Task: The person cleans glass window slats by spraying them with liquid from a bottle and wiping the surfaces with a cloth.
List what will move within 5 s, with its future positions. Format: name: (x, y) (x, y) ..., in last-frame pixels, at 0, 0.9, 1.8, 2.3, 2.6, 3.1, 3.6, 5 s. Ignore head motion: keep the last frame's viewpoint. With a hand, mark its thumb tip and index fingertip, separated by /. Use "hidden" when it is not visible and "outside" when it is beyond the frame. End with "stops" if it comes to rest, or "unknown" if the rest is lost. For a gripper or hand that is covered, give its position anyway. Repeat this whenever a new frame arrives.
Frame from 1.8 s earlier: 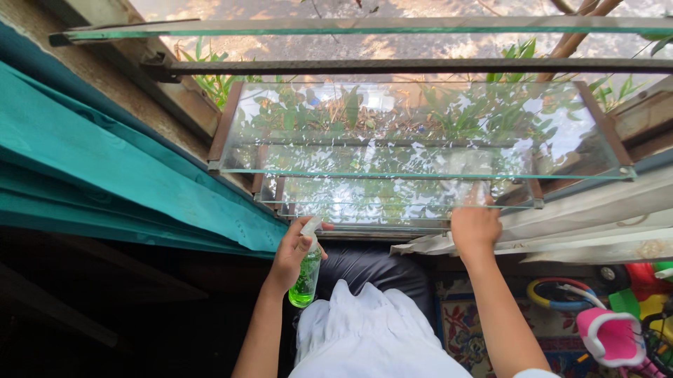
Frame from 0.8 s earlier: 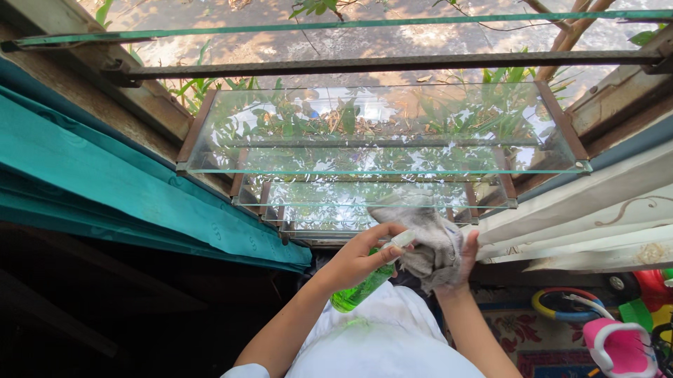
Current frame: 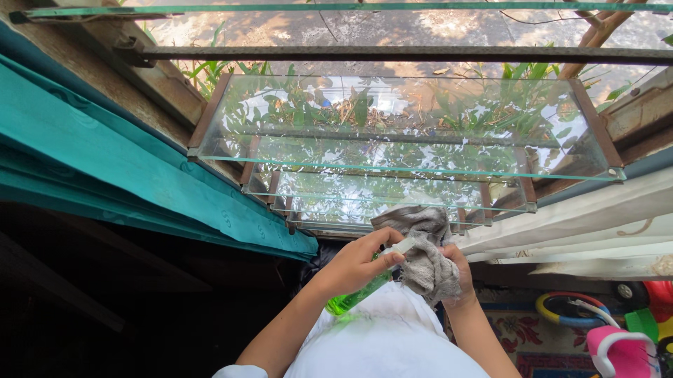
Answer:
green spray bottle: (365, 282) (307, 226) (300, 209) (305, 212) (284, 209) (280, 203) (281, 204) (292, 199)
grey cleaning cloth: (423, 250) (494, 205) (432, 105) (342, 109) (414, 111) (399, 105) (409, 112) (384, 116)
left hand: (401, 255)/(397, 249) (331, 193)/(349, 191) (316, 171)/(335, 165) (320, 174)/(335, 165) (292, 185)/(302, 167) (285, 190)/(295, 171) (288, 191)/(296, 170) (294, 190)/(306, 171)
right hand: (443, 247)/(416, 243) (510, 198)/(502, 183) (377, 95)/(373, 79) (369, 93)/(366, 73) (365, 94)/(362, 71) (359, 96)/(355, 69) (378, 95)/(376, 61) (404, 108)/(409, 62)

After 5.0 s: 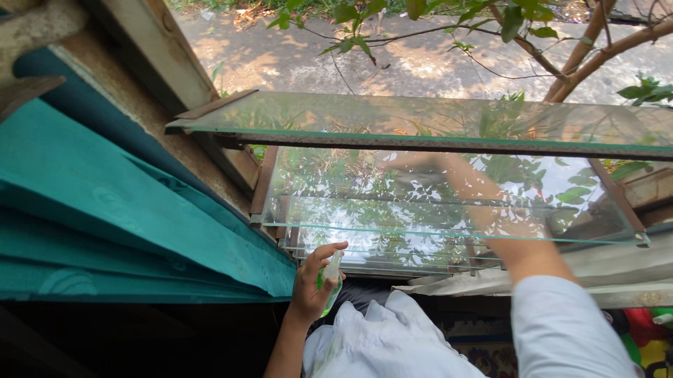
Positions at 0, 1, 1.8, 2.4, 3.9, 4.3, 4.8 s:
green spray bottle: (329, 281) (315, 278) (327, 281) (343, 295) (520, 283) (540, 246) (379, 279)
grey cleaning cloth: (394, 173) (374, 168) (445, 180) (407, 227) (575, 310) (667, 315) (635, 227)
left hand: (334, 275)/(339, 247) (322, 280)/(329, 249) (333, 275)/(339, 249) (346, 261)/(348, 245) (622, 233)/(601, 227) (657, 181)/(611, 210) (433, 204)/(421, 219)
right hand: (415, 167)/(417, 123) (345, 161)/(341, 139) (443, 210)/(435, 194) (398, 262)/(399, 237) (612, 346)/(593, 268) outside (626, 275)/(671, 257)

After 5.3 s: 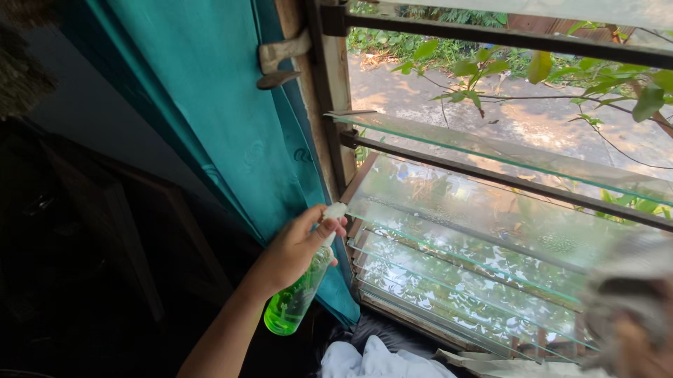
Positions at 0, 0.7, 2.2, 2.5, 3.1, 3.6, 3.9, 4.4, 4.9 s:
green spray bottle: (302, 277) (438, 252) (451, 269) (454, 270) (446, 273) (328, 262) (322, 260) (296, 253) (305, 241)
grey cleaning cloth: outside (653, 292) (656, 294) (587, 251) (539, 251) (640, 311) (423, 201) (476, 215) (413, 212)
left hand: (334, 219)/(345, 230) (462, 214)/(490, 226) (463, 233)/(491, 240) (467, 228)/(489, 241) (442, 235)/(477, 235) (309, 233)/(351, 219) (308, 227)/(347, 215) (282, 220)/(327, 208) (289, 211)/(334, 198)

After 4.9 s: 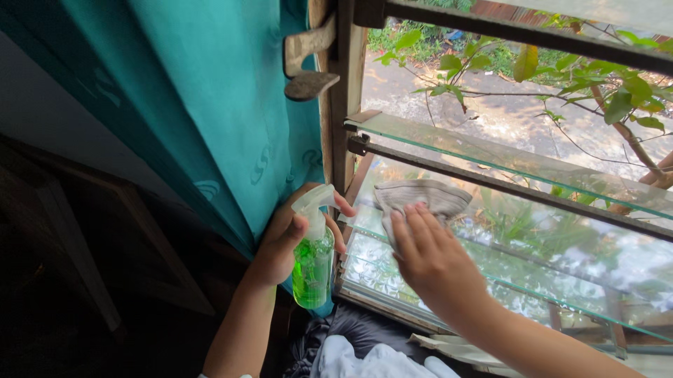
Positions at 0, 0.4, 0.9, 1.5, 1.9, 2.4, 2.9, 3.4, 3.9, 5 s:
green spray bottle: (312, 252) (330, 250) (443, 265) (444, 274) (446, 271) (426, 274) (327, 259) (325, 262) (393, 266) (433, 270)
grey cleaning cloth: (421, 208) (504, 235) (519, 243) (648, 287) outside (612, 290) (380, 192) (381, 197) (586, 279) (506, 232)
left hand: (296, 219)/(338, 197) (315, 223)/(347, 203) (446, 232)/(458, 220) (462, 232)/(468, 230) (454, 228)/(465, 234) (435, 226)/(454, 223) (301, 226)/(338, 200) (296, 229)/(334, 203) (384, 235)/(408, 213) (433, 214)/(455, 201)
right hand: (395, 252)/(384, 212) (492, 274)/(487, 254) (512, 285)/(512, 266) (628, 283)/(624, 280) (654, 314)/(653, 293) (579, 287)/(565, 250) (357, 235)/(361, 196) (355, 234)/(358, 202) (544, 290)/(540, 274) (500, 268)/(497, 236)

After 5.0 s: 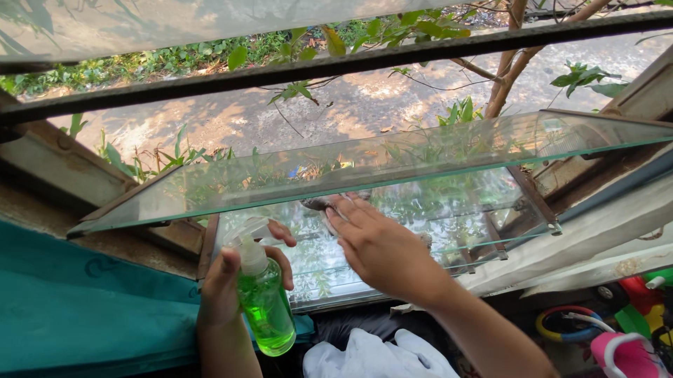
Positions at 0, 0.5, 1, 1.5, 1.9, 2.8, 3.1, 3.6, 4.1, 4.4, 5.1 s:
green spray bottle: (263, 294) (236, 313) outside (380, 364) (435, 351) (446, 357) (449, 351) (472, 354) (466, 337) (437, 322) (353, 283)
grey cleaning cloth: (345, 208) (423, 167) (270, 249) (483, 317) (477, 285) (481, 325) (494, 314) (502, 271) (505, 266) (504, 262) (480, 248)
left hand: (223, 250)/(266, 215) (185, 305)/(244, 249) outside/(201, 338) (381, 333)/(411, 310) (453, 308)/(468, 302) (497, 325)/(483, 305) (505, 312)/(485, 286) (522, 325)/(498, 302) (511, 311)/(488, 291) (471, 303)/(458, 277) (366, 236)/(387, 229)
right hand: (354, 242)/(342, 214) (413, 201)/(402, 180) (309, 289)/(266, 267) (502, 295)/(513, 284) (501, 283)/(496, 262) (470, 335)/(474, 297) (510, 315)/(485, 294) (520, 299)/(488, 272) (523, 289)/(493, 263) (532, 274)/(501, 249) (488, 273)/(473, 234)

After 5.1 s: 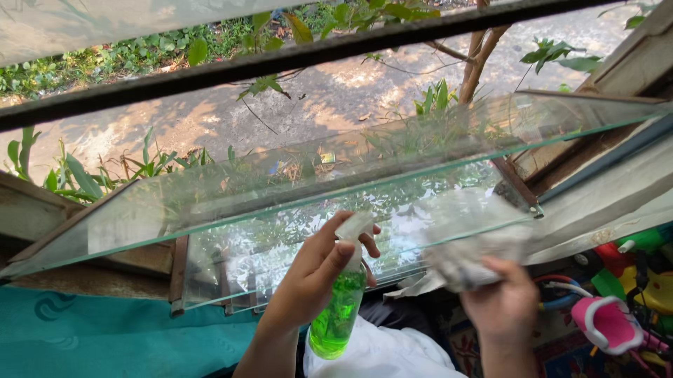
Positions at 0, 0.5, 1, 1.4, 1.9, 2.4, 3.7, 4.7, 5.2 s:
green spray bottle: (340, 294) (337, 290) (340, 294) (349, 303) (357, 306) (339, 312) (324, 304) (311, 309) (126, 353)
grey cleaning cloth: (473, 237) (465, 233) (495, 220) (507, 231) (453, 239) (468, 243) (403, 266) (435, 234) (331, 286)
left hand: (350, 245)/(374, 230) (348, 247)/(374, 233) (348, 247)/(372, 231) (361, 254)/(384, 239) (371, 254)/(391, 232) (354, 256)/(377, 234) (336, 255)/(363, 236) (315, 262)/(350, 233) (44, 330)/(154, 272)
right hand: (482, 264)/(465, 223) (476, 260)/(466, 218) (511, 248)/(511, 205) (524, 256)/(520, 216) (472, 270)/(459, 248) (469, 275)/(464, 248) (414, 290)/(396, 240) (445, 266)/(439, 227) (354, 305)/(343, 273)

